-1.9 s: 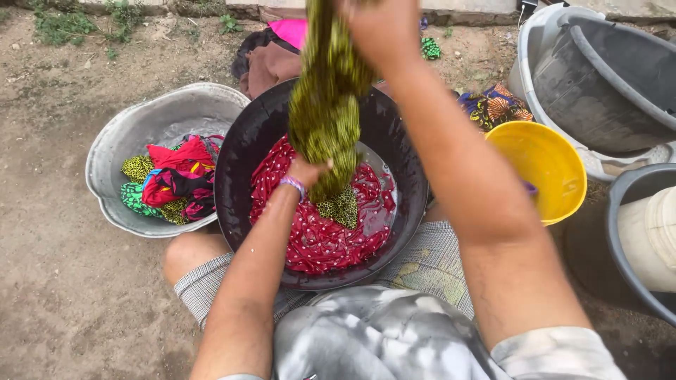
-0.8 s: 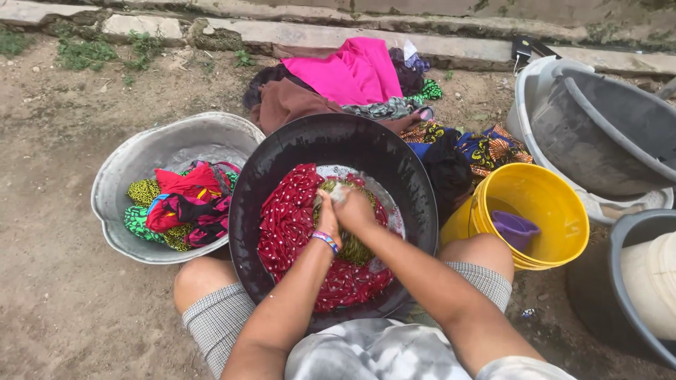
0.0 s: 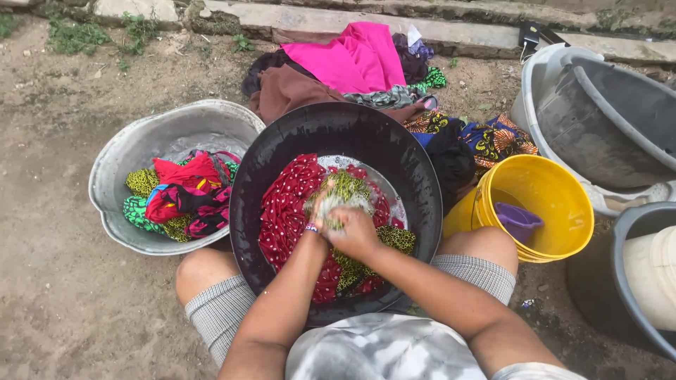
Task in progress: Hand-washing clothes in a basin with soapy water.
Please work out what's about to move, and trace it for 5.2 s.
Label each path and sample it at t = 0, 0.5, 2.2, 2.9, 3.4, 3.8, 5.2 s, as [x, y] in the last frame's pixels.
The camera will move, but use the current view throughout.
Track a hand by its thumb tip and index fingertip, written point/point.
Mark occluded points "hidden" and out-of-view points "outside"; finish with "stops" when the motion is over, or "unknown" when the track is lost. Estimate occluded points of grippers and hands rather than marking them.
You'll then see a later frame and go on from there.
yellow-green leopard-print garment: [359, 222] [363, 246] [338, 148] [348, 233] [347, 236] [348, 244] [354, 244]
left hand: [326, 189]/[339, 191] [332, 191]/[342, 198] [294, 122]/[278, 90] [346, 226]/[337, 204] [352, 223]/[342, 186] [347, 227]/[335, 201] [330, 183]/[350, 199]
right hand: [326, 223]/[331, 211] [345, 197]/[348, 190] unknown

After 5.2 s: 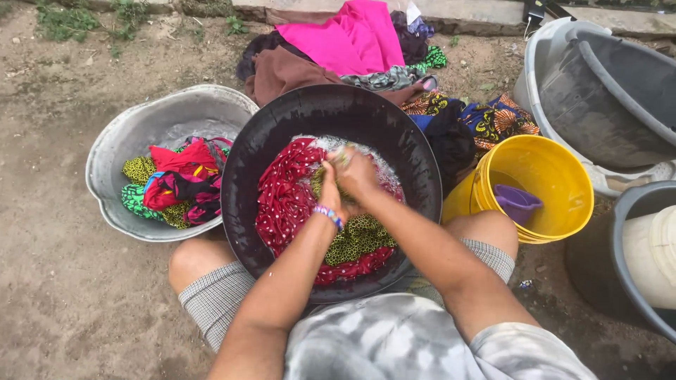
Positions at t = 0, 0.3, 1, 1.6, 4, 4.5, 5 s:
yellow-green leopard-print garment: [352, 227] [357, 207] [357, 210] [358, 208] [337, 102] [313, 174] [319, 167]
left hand: [327, 166]/[348, 182] [338, 172]/[343, 177] [336, 172]/[346, 175] [346, 181]/[354, 183] [292, 166]/[290, 168] [322, 158]/[354, 167] [331, 161]/[343, 165]
right hand: [334, 159]/[340, 159] [333, 198]/[344, 190] [343, 176]/[356, 167] [341, 207]/[354, 197] unknown

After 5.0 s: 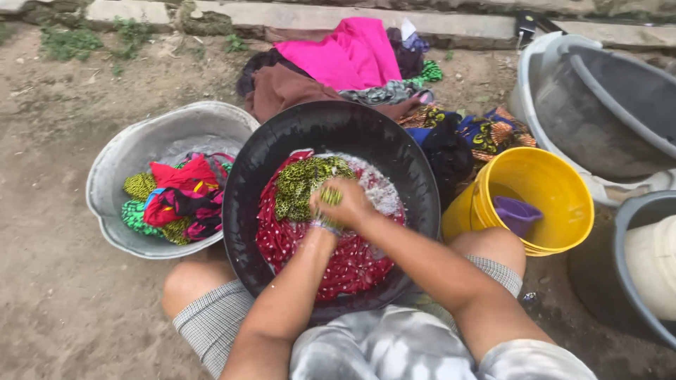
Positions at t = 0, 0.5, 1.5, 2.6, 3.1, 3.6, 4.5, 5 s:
yellow-green leopard-print garment: [311, 186] [315, 194] [321, 208] [355, 218] [353, 223] [345, 149] [331, 211] [360, 217]
left hand: [323, 180]/[335, 183] [363, 214]/[361, 209] [349, 210]/[347, 203] [350, 220]/[342, 199] [337, 202]/[341, 187] [324, 183]/[308, 179] [330, 197]/[342, 196] [332, 189]/[348, 189]
right hand: [317, 197]/[326, 180] [343, 199]/[342, 179] [330, 194]/[334, 174] [331, 204]/[328, 187] [334, 226]/[320, 179] [334, 86]/[368, 49] [338, 177]/[359, 180] [335, 203]/[334, 200]

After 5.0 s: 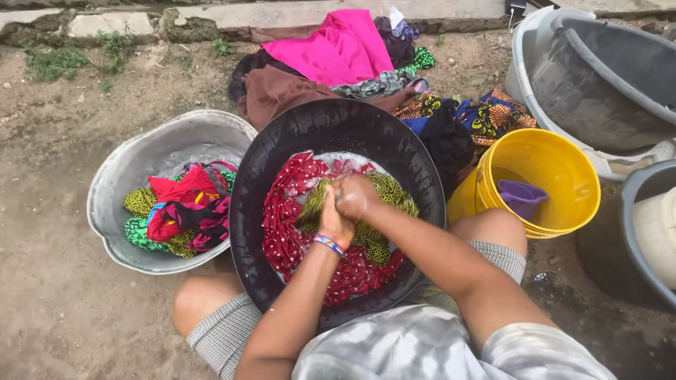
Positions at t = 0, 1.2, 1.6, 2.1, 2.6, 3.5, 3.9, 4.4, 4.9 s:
yellow-green leopard-print garment: [361, 213] [364, 227] [359, 234] [355, 220] [363, 225] [370, 227] [366, 230] [344, 211] [336, 215]
left hand: [331, 187]/[347, 186] [326, 199]/[340, 210] [339, 208]/[345, 201] [323, 184]/[324, 174] [351, 199]/[324, 166] [333, 183]/[352, 198] [336, 190]/[344, 186] [325, 193]/[296, 181] [320, 183]/[330, 189]
right hand: [335, 201]/[334, 198] [314, 255]/[318, 241] [337, 186]/[344, 185] [338, 210]/[331, 175] [326, 153]/[321, 147] [332, 187]/[327, 171] [331, 180]/[334, 172] [319, 153]/[331, 143] [291, 250]/[292, 236]

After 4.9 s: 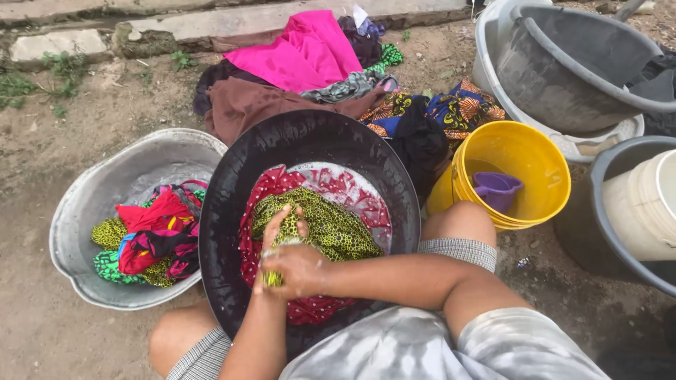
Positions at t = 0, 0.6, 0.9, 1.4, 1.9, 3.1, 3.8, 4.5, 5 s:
yellow-green leopard-print garment: [315, 230] [327, 231] [339, 227] [340, 254] [332, 232] [326, 226] [341, 239] [312, 163] [317, 211]
left hand: [295, 199]/[308, 202] [331, 212]/[335, 203] [285, 202]/[316, 211] [328, 218]/[327, 220] [298, 205]/[321, 203] [291, 204]/[298, 189] [298, 208]/[300, 183] [314, 199]/[297, 206] [280, 202]/[308, 194]
right hand: [270, 274]/[271, 257] [307, 219]/[297, 197] [288, 256]/[289, 242] [302, 228]/[303, 193] [291, 288]/[288, 272] [311, 243]/[296, 180] [310, 217]/[287, 198] [259, 67]/[272, 43] [290, 234]/[292, 211]

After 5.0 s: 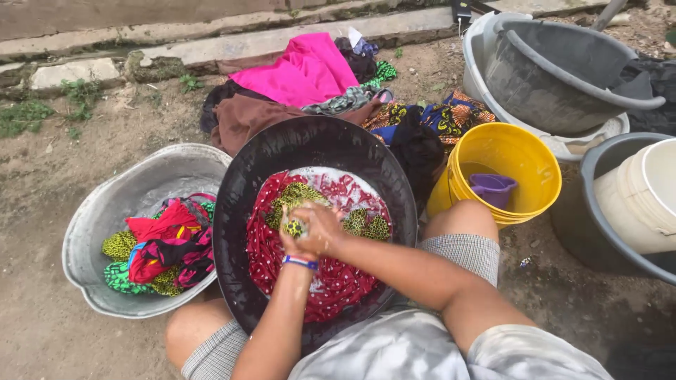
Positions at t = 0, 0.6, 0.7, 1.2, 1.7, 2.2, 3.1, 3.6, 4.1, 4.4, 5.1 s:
yellow-green leopard-print garment: [315, 214] [316, 215] [307, 215] [332, 224] [330, 237] [348, 241] [331, 232] [333, 241] [326, 180] [331, 223] [332, 224]
left hand: [279, 208]/[305, 199] [301, 213]/[309, 209] [306, 214]/[309, 214] [282, 212]/[295, 213] [300, 215]/[310, 206] [293, 206]/[319, 210] [311, 223]/[305, 200] [293, 220]/[295, 204] [328, 210]/[327, 207] [274, 199]/[296, 207] [281, 206]/[300, 211]
right hand: [289, 236]/[291, 214] [307, 194]/[313, 190] [309, 203]/[312, 191] [304, 254]/[300, 239] [306, 198]/[315, 197] [298, 249]/[301, 243] [299, 200]/[302, 181] [299, 223]/[289, 187] [272, 94]/[285, 46] [285, 240]/[273, 215] [285, 228]/[294, 222]

